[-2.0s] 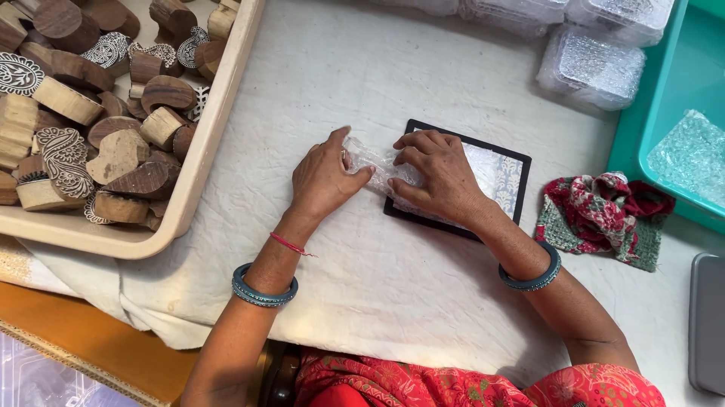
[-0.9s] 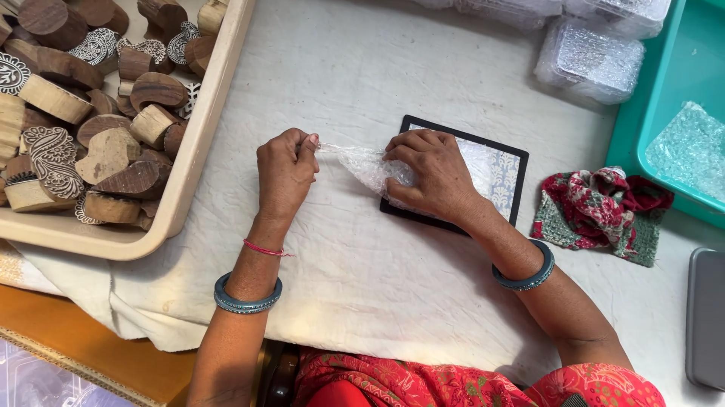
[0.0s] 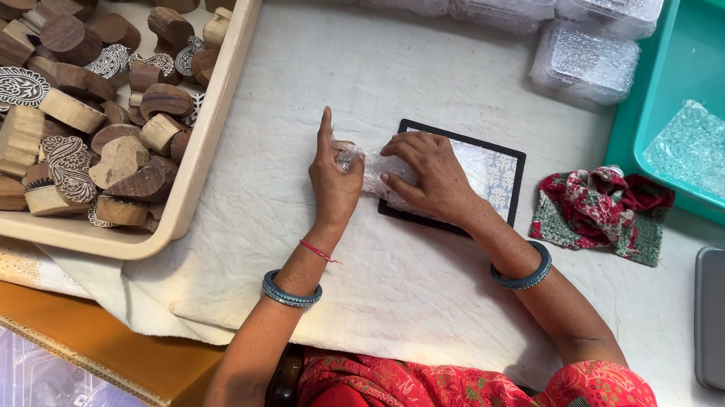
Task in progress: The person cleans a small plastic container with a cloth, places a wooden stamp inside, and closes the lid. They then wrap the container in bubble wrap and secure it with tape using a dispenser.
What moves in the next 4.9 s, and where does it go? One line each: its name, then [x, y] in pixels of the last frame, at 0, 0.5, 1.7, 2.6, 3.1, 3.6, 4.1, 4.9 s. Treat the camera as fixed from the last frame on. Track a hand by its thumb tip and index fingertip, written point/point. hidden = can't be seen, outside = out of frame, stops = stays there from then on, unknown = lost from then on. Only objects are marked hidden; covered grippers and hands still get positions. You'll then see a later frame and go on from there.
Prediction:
bubble-wrapped plastic container: [383, 173] [393, 173] [422, 184] [431, 172] [436, 171] stops
left hand: [364, 157]/[323, 108] [359, 160]/[330, 109] [403, 157]/[377, 103] [435, 192]/[406, 143] [435, 194]/[411, 143] [434, 197]/[418, 149] [433, 195]/[422, 147] [434, 199]/[421, 154]
right hand: [385, 177]/[386, 155] [401, 199]/[392, 177] [413, 152]/[411, 146] [441, 149]/[435, 127] [451, 151]/[450, 146] [456, 134]/[457, 138] [457, 138]/[455, 138] [467, 176]/[455, 162]

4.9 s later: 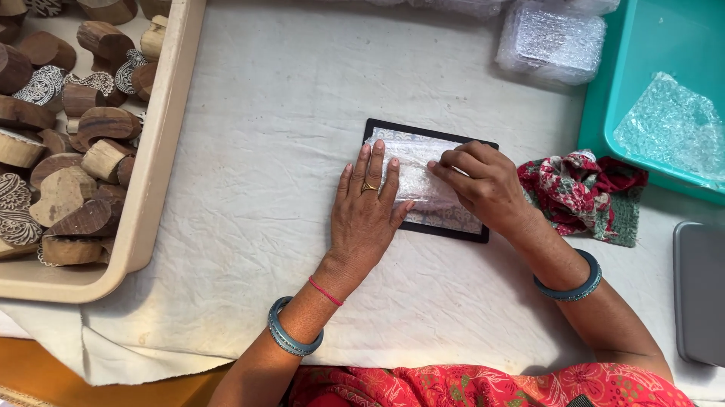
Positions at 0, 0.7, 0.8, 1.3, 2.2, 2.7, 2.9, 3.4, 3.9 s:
bubble-wrapped plastic container: [413, 174] [418, 174] [419, 176] [415, 178] [415, 177] [417, 176] [422, 175] [425, 180] [432, 178]
left hand: [413, 204]/[395, 158] [414, 205]/[401, 157] [413, 205]/[401, 157] [413, 205]/[401, 157] [396, 190]/[390, 178] [419, 204]/[399, 173] [419, 201]/[407, 163] [418, 203]/[408, 166] [416, 204]/[411, 170]
right hand: [444, 178]/[431, 165] [478, 185]/[457, 171] [479, 175]/[465, 164] [445, 176]/[445, 166] [445, 178]/[445, 173] [455, 195]/[440, 171] [462, 195]/[449, 173] [459, 219]/[455, 188] outside

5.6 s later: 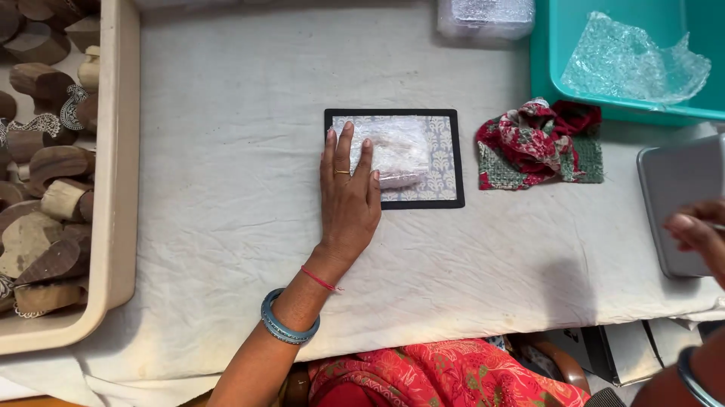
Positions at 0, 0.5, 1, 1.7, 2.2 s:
left hand: [375, 171]/[371, 138] [379, 171]/[343, 125] [381, 173]/[351, 128] [346, 134]/[322, 114] [339, 146]/[344, 141]

